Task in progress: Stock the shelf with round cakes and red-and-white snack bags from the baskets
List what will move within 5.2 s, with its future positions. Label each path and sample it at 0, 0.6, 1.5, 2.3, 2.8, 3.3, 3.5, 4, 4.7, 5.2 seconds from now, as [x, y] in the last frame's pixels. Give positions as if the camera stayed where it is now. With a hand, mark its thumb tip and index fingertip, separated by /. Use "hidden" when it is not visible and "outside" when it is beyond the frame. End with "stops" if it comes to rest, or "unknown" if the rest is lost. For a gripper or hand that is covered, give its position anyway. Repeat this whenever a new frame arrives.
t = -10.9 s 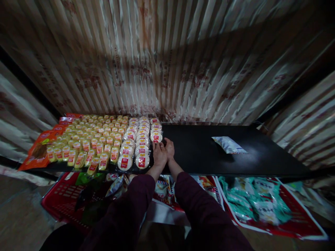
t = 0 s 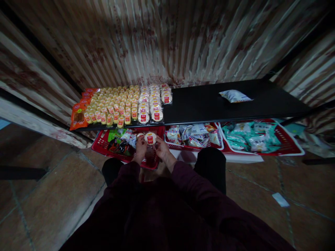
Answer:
round white cake with red label: [150, 139] [150, 140] [154, 140] [164, 130] [171, 120] [173, 115] [174, 113] [174, 106] [170, 103] [169, 102]
left hand: [147, 140]/[145, 136] [149, 139]/[150, 139] [151, 143]/[149, 137] [159, 133]/[158, 127] [166, 124]/[165, 119] [167, 121]/[168, 116] [168, 121]/[170, 114] [171, 118]/[173, 110] [171, 115]/[173, 106] [170, 115]/[172, 107]
right hand: [155, 139]/[155, 135] [152, 142]/[152, 137] [156, 140]/[155, 139] [170, 131]/[168, 128] [177, 122]/[179, 118] [178, 117]/[180, 114] [179, 115]/[180, 112] [179, 110]/[178, 107] [176, 106]/[175, 103] [173, 107]/[173, 104]

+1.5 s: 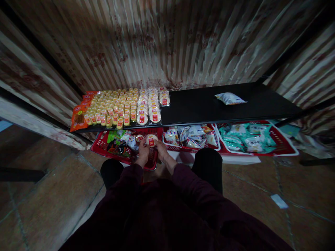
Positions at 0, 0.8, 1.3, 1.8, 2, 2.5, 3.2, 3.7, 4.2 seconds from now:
round white cake with red label: [152, 141] [161, 131] [168, 121] [170, 116] [171, 114] [171, 108] [167, 105] stops
left hand: [149, 144]/[147, 138] [157, 133]/[156, 128] [163, 125]/[163, 120] [165, 122]/[165, 117] [166, 122]/[167, 116] [168, 119]/[170, 111] [169, 116]/[170, 108] [168, 116]/[169, 108] [162, 102]/[158, 96]
right hand: [154, 140]/[153, 140] [167, 132]/[165, 129] [174, 123]/[176, 120] [175, 118]/[177, 115] [176, 117]/[177, 114] [176, 111]/[176, 109] [173, 108]/[172, 105] [170, 109]/[170, 106] [169, 99]/[173, 97]

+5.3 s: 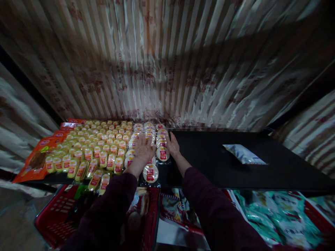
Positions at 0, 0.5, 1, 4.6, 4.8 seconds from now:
left hand: [155, 145]/[151, 136] [154, 146]/[150, 137] [154, 146]/[150, 138] [112, 225]/[119, 210] [106, 213]/[113, 206]

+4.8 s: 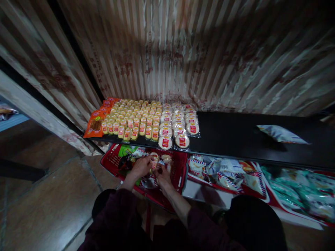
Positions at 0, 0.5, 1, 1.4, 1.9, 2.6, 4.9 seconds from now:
small yellow wrapped cake: [154, 165] [143, 138] [139, 133] stops
left hand: [151, 163]/[154, 160] [141, 142]/[143, 135] [141, 139]/[140, 130] [142, 139]/[142, 131] stops
right hand: [154, 169]/[154, 164] [146, 143]/[148, 138] [145, 139]/[144, 134] [146, 141]/[145, 134] [146, 142]/[144, 136] [148, 147]/[144, 137] unknown

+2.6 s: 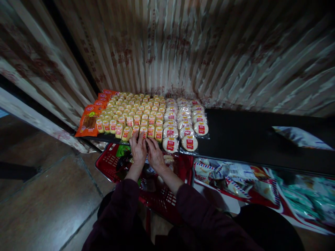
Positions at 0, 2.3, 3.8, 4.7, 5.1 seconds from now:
small yellow wrapped cake: hidden hidden [151, 165] [152, 146] [151, 139]

